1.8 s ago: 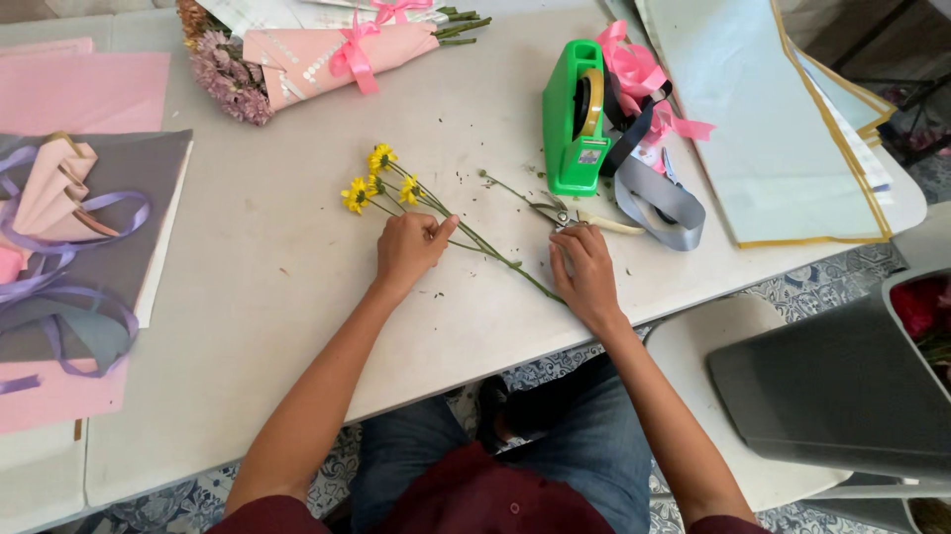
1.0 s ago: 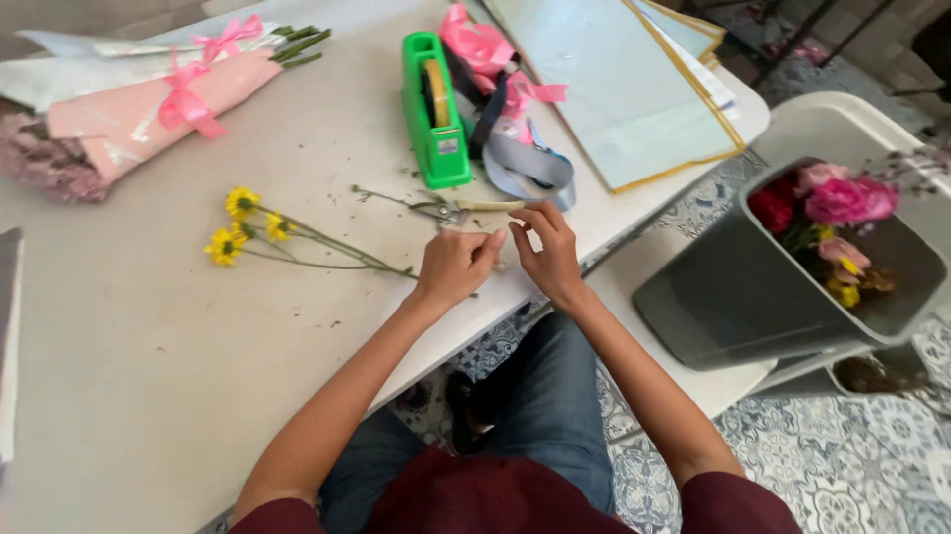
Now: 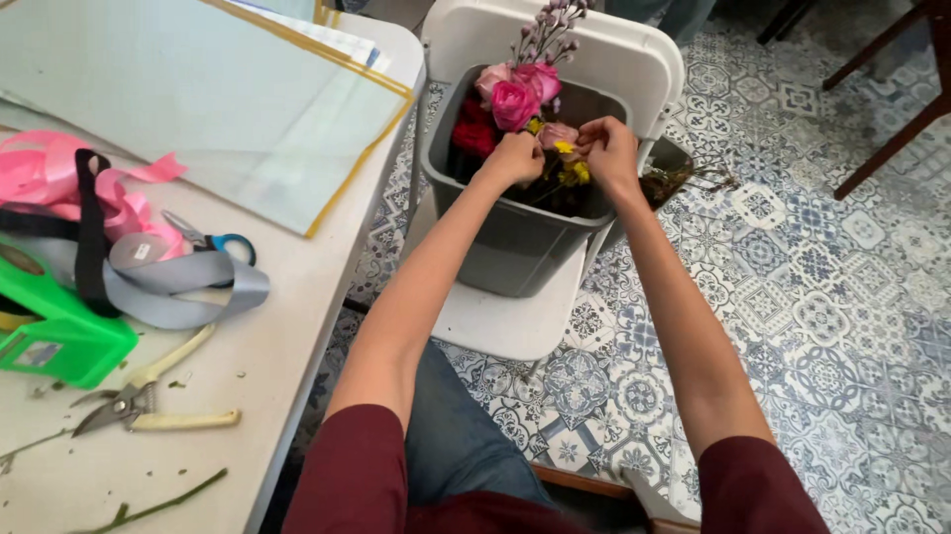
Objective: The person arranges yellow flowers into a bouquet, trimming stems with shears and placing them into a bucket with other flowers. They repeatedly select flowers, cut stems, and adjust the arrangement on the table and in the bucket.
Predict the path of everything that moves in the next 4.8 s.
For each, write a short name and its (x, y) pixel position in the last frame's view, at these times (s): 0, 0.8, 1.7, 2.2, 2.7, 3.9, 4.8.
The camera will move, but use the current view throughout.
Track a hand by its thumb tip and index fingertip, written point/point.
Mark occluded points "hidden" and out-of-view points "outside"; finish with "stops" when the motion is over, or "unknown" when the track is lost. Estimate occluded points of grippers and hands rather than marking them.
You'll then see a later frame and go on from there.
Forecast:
bunch of yellow flowers: (569, 168) (569, 168) (569, 168) (569, 168) (569, 168) (569, 168) (545, 158)
pale pink rose: (557, 136) (544, 150) (555, 152) (557, 172) (536, 151) (496, 123) (460, 143)
left hand: (541, 157)/(539, 163) (539, 185)/(525, 153) (538, 176)/(538, 180) (537, 190)/(534, 185) (518, 170)/(517, 156) (488, 150)/(479, 144) (554, 205)/(539, 193)
right hand: (601, 138)/(581, 130) (589, 149)/(576, 133) (589, 151)/(577, 138) (589, 150)/(574, 140) (583, 151)/(569, 144) (535, 177)/(525, 170) (593, 137)/(572, 132)

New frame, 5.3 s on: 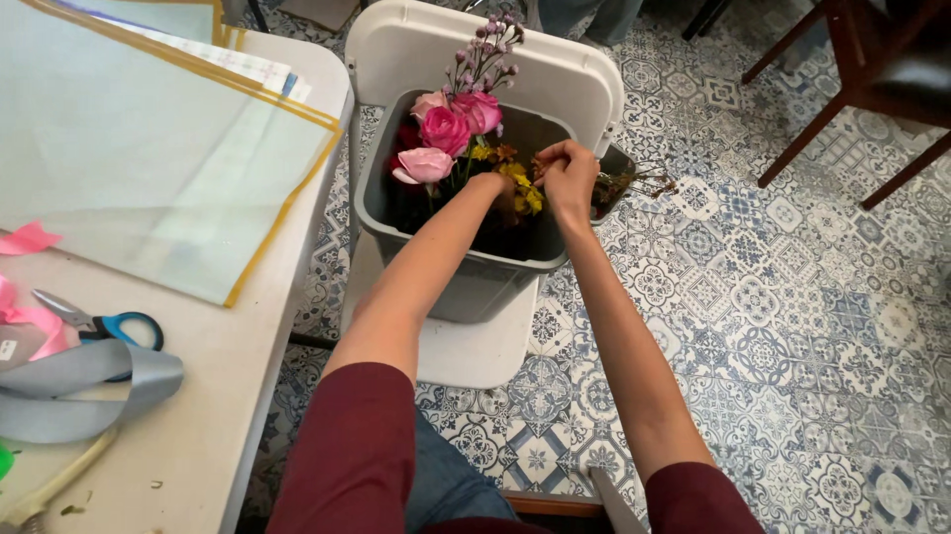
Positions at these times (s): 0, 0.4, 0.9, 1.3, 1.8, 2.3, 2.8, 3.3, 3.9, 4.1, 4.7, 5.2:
left hand: (519, 224)/(502, 208) (495, 206)/(487, 176) (492, 221)/(477, 205) (491, 242)/(480, 227) (489, 211)/(474, 200) (487, 222)/(468, 176) (497, 228)/(493, 212) (479, 190)/(477, 181) (506, 236)/(494, 173) (513, 233)/(497, 180) (499, 203)/(489, 176) (498, 186)/(491, 162)
right hand: (562, 160)/(538, 158) (555, 161)/(530, 161) (539, 179)/(526, 171) (547, 161)/(528, 160) (552, 158)/(531, 160) (548, 160)/(526, 164) (547, 157)/(527, 162) (547, 156)/(527, 160) (550, 159)/(529, 162) (548, 159)/(527, 162) (573, 150)/(552, 141) (567, 153)/(548, 142)

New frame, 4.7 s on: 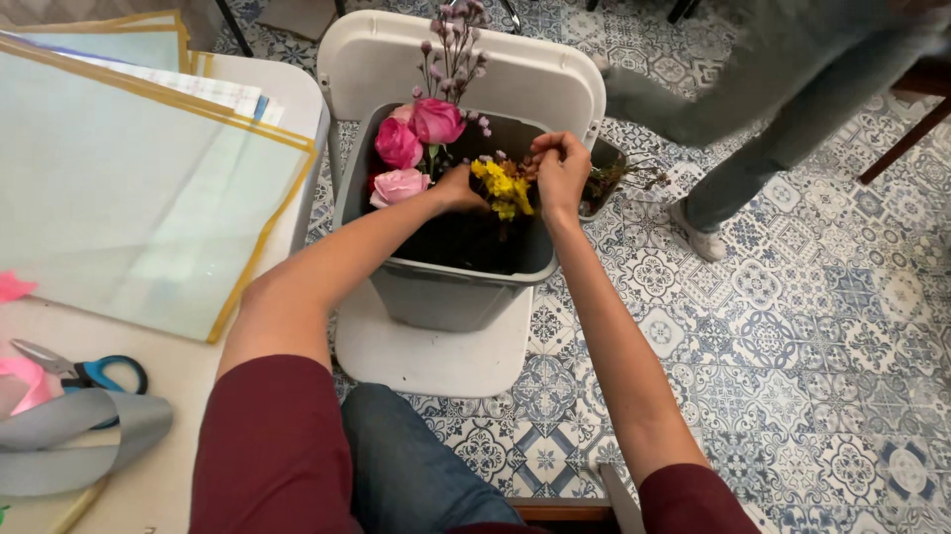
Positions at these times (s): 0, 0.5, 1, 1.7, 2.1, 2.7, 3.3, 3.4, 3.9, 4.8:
bunch of yellow flowers: (502, 188) (502, 176) (515, 204) (501, 214) (504, 224) (506, 220) (507, 219) (507, 219) (505, 220) (506, 241)
sprig of purple buds: (455, 52) (447, 49) (509, 51) (519, 90) stops
left hand: (487, 208)/(476, 181) (485, 192)/(477, 167) (496, 210)/(507, 194) (451, 222)/(460, 196) (452, 208)/(453, 209) (461, 179)/(461, 181) (471, 187)/(469, 189) (475, 212)/(480, 198) (478, 247)/(479, 222) (469, 282)/(473, 252)
right hand: (558, 151)/(536, 144) (552, 154)/(532, 144) (548, 145)/(533, 131) (492, 213)/(490, 171) (503, 221)/(495, 175) (512, 183)/(496, 163) (524, 166)/(502, 168) (530, 159)/(506, 165) stops

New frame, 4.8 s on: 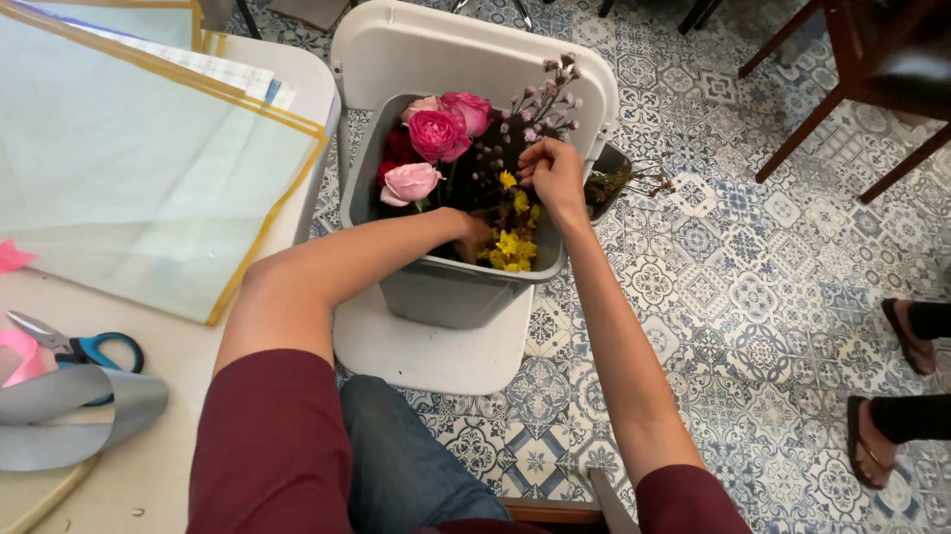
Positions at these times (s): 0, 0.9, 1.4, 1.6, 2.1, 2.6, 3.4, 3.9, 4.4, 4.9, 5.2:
bunch of yellow flowers: (513, 240) (482, 186) (487, 162) (492, 155) (479, 161) (435, 161) (107, 407) outside outside outside outside
left hand: (473, 280)/(478, 250) (459, 228)/(465, 194) (463, 210)/(469, 165) (490, 208)/(488, 152) (479, 211)/(447, 135) (454, 209)/(421, 128) (196, 318)/(154, 283) outside outside outside outside
right hand: (546, 159)/(520, 161) (571, 162)/(566, 141) (480, 235)/(484, 164) (468, 220)/(468, 177) (443, 217)/(450, 174) (412, 208)/(415, 184) (169, 433)/(112, 403) outside outside outside outside

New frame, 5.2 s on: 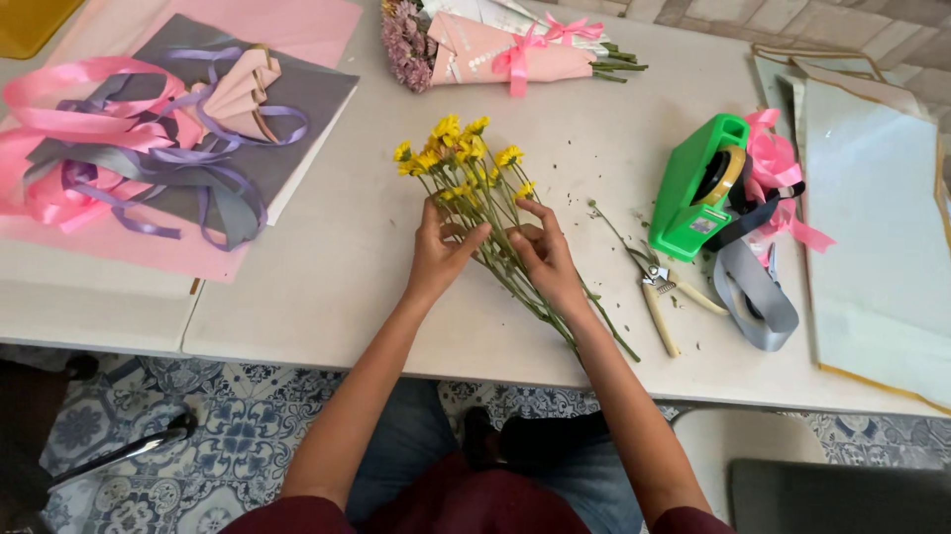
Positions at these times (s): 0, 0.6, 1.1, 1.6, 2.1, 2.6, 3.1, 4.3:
bunch of yellow flowers: (471, 206) (461, 207) (461, 209) (465, 214) (462, 226) stops
peach flower stem: hidden hidden hidden hidden (469, 220) (474, 229) (473, 225) (493, 236)
left hand: (487, 225)/(445, 184) (483, 222)/(439, 186) (474, 219)/(440, 186) (467, 212)/(450, 196) (452, 205)/(428, 253) (485, 219)/(481, 232) (485, 223)/(487, 216) (452, 184)/(477, 188)
right hand: (516, 236)/(517, 206) (495, 244)/(493, 237) (489, 243)/(487, 234) (505, 238)/(499, 236) (509, 240)/(502, 239) (500, 241)/(492, 238) (508, 233)/(505, 226) (521, 258)/(508, 248)

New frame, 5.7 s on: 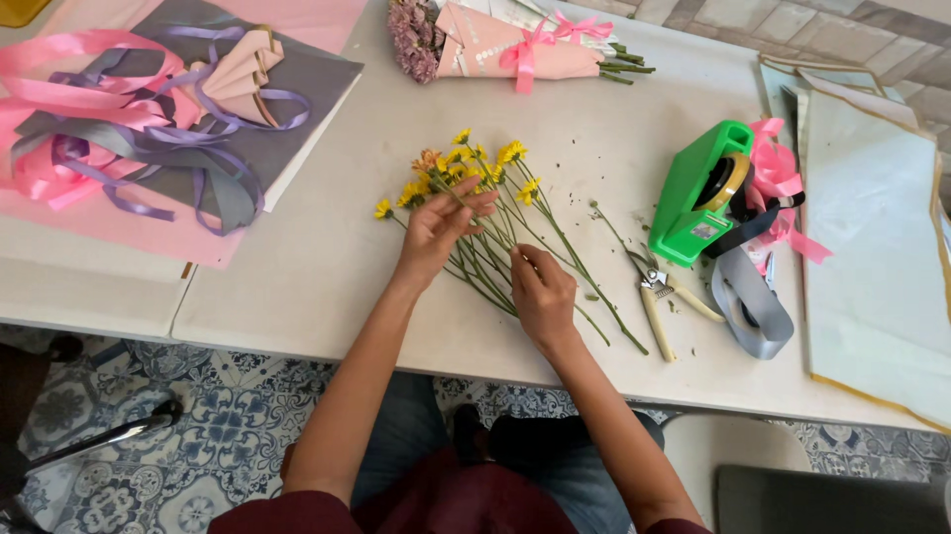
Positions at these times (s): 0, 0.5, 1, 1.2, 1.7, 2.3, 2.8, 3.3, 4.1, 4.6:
peach flower stem: (487, 223) (486, 220) (547, 209) (570, 200) (563, 216) stops
branched yellow flower stem: hidden hidden (512, 253) (512, 253) (516, 242) (522, 216) (519, 192) (510, 183) (512, 180) (520, 186)
left hand: (471, 211)/(478, 178) (470, 209)/(480, 183) (532, 179)/(535, 174) (557, 255)/(548, 236) (547, 284)/(541, 268) (546, 226)/(508, 258) (527, 206)/(511, 225) (441, 163)/(519, 157) (441, 166)/(527, 156) (554, 233)/(541, 178)
right hand: (519, 254)/(512, 256) (515, 254)/(509, 257) (580, 259)/(577, 249) (592, 254)/(593, 246) (585, 248)/(584, 244) (559, 271)/(556, 258) (553, 266)/(550, 252) (543, 272)/(536, 260) (553, 275)/(536, 257) (562, 271)/(544, 264)

